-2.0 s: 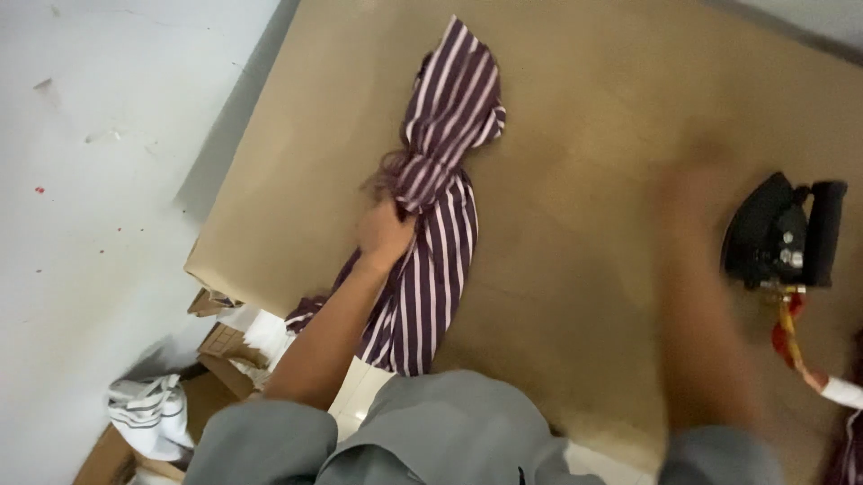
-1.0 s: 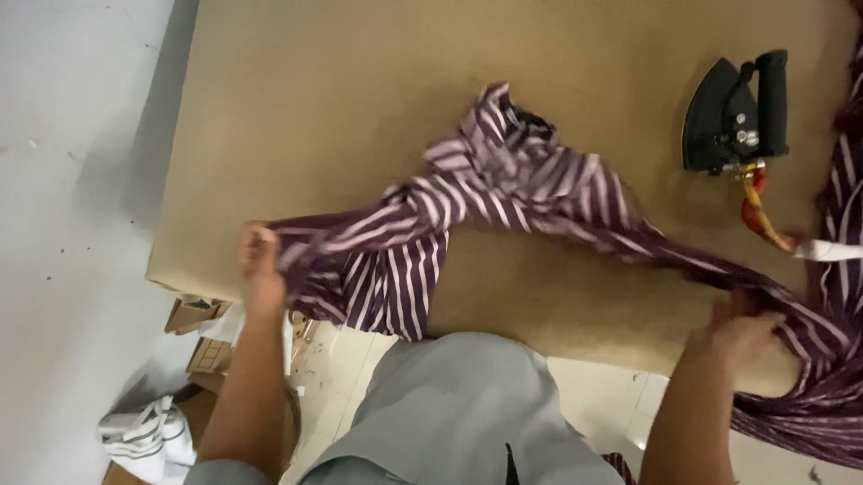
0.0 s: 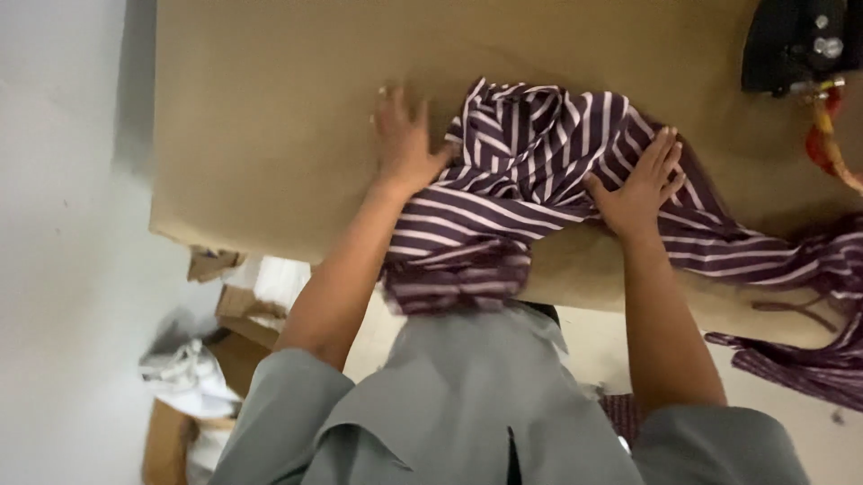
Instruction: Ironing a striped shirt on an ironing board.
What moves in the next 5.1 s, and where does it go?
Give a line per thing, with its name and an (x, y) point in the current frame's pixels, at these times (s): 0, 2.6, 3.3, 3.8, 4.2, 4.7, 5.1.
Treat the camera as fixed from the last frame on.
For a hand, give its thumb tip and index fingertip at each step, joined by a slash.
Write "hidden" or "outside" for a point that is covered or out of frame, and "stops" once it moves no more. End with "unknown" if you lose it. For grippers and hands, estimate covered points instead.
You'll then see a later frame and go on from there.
purple and white striped shirt: (519, 189) (289, 123) (288, 142) (318, 137) (352, 135) (352, 131) (346, 157)
black steam iron: (802, 40) (802, 40) (802, 40) (802, 40) (802, 40) (802, 40) (765, 90)
right hand: (584, 178)/(663, 128) (635, 214)/(669, 212) (721, 219)/(729, 198) (762, 189)/(773, 199) (779, 209)/(794, 207) (742, 201)/(756, 194) unknown

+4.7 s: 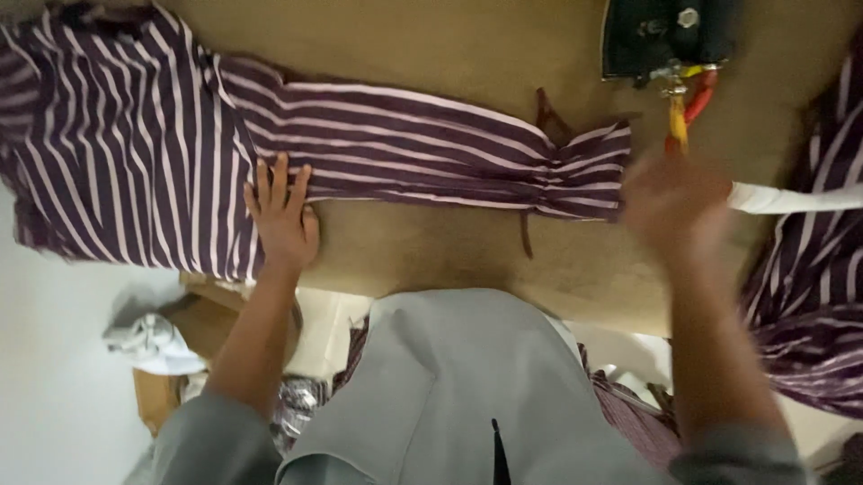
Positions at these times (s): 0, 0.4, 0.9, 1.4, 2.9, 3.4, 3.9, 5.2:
purple and white striped shirt: (148, 155) (153, 181) (124, 186) (171, 181) (122, 167) (55, 170) (121, 175) (148, 204)
black steam iron: (665, 30) (580, 110) (489, 196) (316, 165) (197, 68) (276, 152) (413, 109) (587, 216)
left hand: (308, 207)/(308, 166) (311, 199)/(266, 161) (302, 202)/(271, 154) (199, 74)/(195, 42) (82, 58)/(68, 30) (55, 119)/(72, 115) (276, 161)/(266, 132) (573, 114)/(609, 93)

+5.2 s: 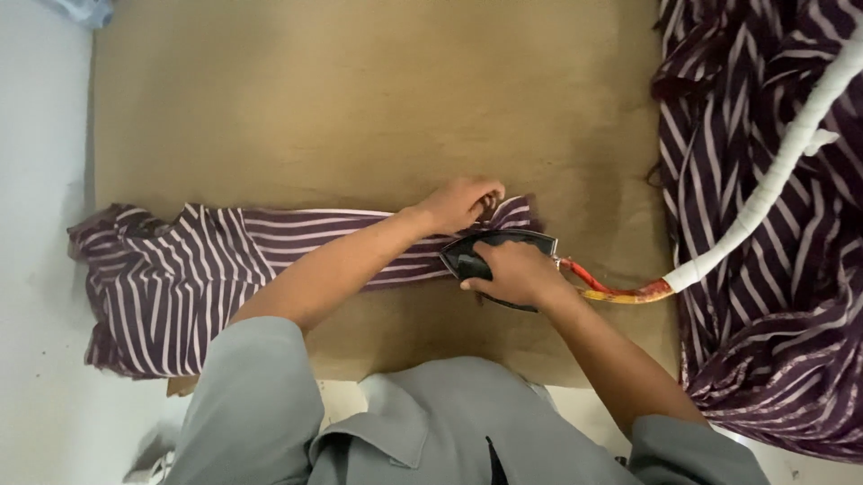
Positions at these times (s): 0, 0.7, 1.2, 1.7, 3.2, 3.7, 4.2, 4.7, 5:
purple and white striped shirt: (189, 283) (184, 284) (182, 281) (199, 285) (181, 292) (182, 308) (267, 283) (540, 254) (525, 256)
black steam iron: (502, 265) (505, 267) (500, 264) (575, 264) (473, 195) (329, 184) (246, 99) stops
left hand: (481, 201)/(502, 185) (467, 174)/(486, 161) (447, 64)/(454, 47) (477, 296)/(488, 250) (321, 315)/(289, 294) (290, 332)/(283, 316) (138, 319)/(112, 304) (283, 270)/(266, 250) (244, 289)/(242, 293)
right hand: (463, 282)/(477, 250) (464, 281)/(478, 248) (463, 283)/(486, 271) (549, 266)/(563, 252) (450, 240)/(501, 221) (285, 177)/(303, 153) (419, 225)/(424, 222) (690, 141)/(716, 141) (471, 190)/(485, 182)

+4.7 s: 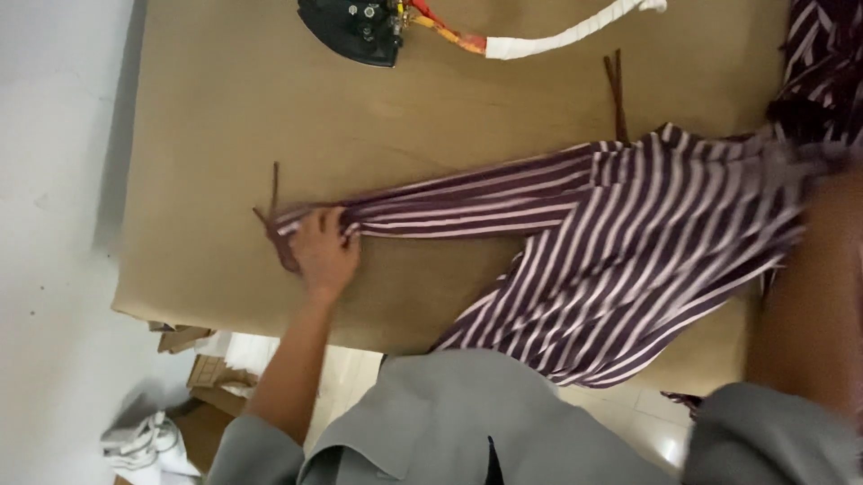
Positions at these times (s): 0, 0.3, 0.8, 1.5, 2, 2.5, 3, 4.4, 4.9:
purple and white striped shirt: (647, 256) (627, 258) (596, 240) (615, 231) (610, 227) (631, 239) (615, 228) (612, 168) (597, 239)
black steam iron: (355, 24) (355, 24) (355, 24) (355, 24) (355, 24) (355, 24) (355, 24) hidden (456, 220)
left hand: (354, 234)/(341, 210) (307, 249)/(301, 252) (223, 207)/(216, 212) (210, 202)/(228, 205) (233, 202)/(198, 168) (122, 130)/(84, 126) (236, 207)/(237, 204) (236, 229)/(224, 235) (231, 225)/(212, 233)
right hand: (796, 170)/(823, 174) (570, 182)/(584, 176) (467, 276)/(465, 251) (467, 214)/(476, 175) (453, 180)/(477, 142) (456, 183)/(477, 144) (456, 176)/(480, 140) unknown

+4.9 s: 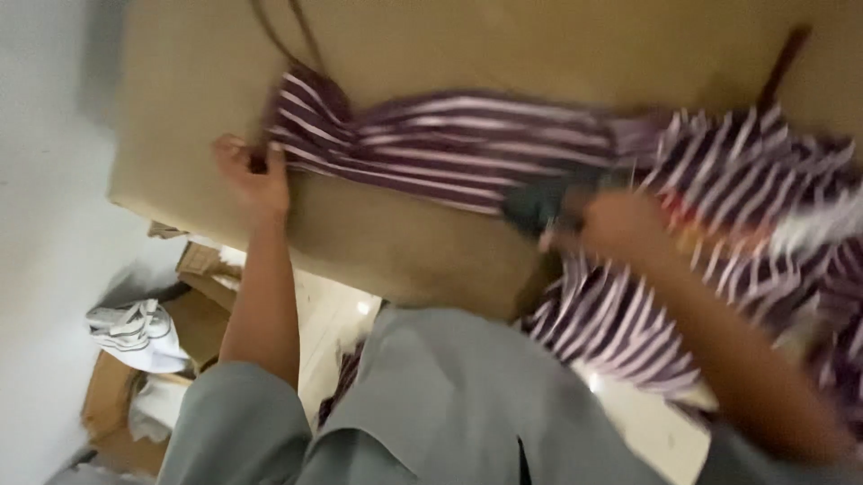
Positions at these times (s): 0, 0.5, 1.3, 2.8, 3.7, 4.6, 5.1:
purple and white striped shirt: (708, 263) (664, 250) (703, 241) (646, 158) (716, 265) (626, 259) (590, 258)
black steam iron: (560, 205) (392, 178) (582, 146) outside (370, 110) outside outside
left hand: (270, 135)/(248, 142) (233, 151)/(206, 135) (260, 1)/outside (278, 127)/(287, 126) (400, 282)/(403, 278) (323, 74)/(311, 57) (339, 114)/(327, 81)
right hand: (546, 226)/(589, 207) (339, 202)/(365, 170) (548, 156)/(595, 158) outside (325, 143)/(362, 123) (792, 282)/(842, 295) outside

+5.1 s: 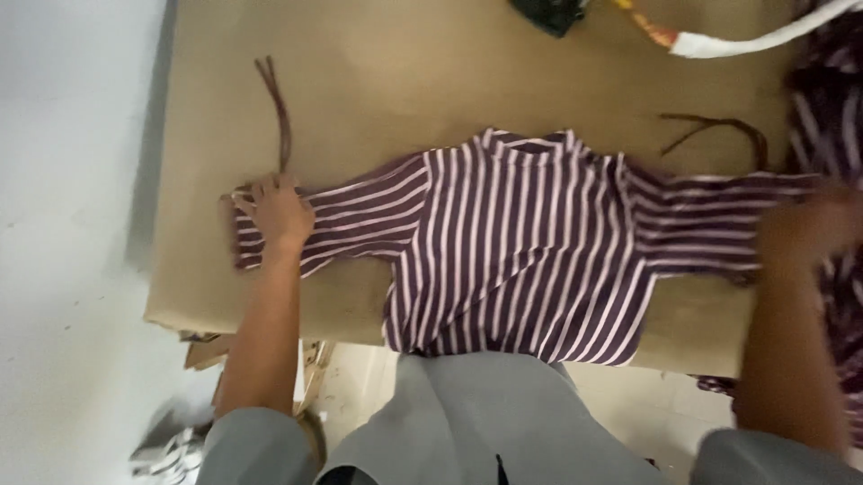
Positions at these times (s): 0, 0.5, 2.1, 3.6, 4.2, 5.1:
purple and white striped shirt: (519, 249) (487, 257) (493, 205) (454, 240) (445, 244) (429, 207)
black steam iron: (549, 13) (549, 13) hidden (552, 158) (552, 158) (407, 167)
left hand: (298, 198)/(286, 178) (344, 176)/(339, 177) (436, 133)/(435, 124) (364, 157)/(366, 160) (364, 164)/(362, 166) (289, 175)/(287, 175)
right hand: (790, 199)/(812, 181) (618, 168)/(624, 170) unknown

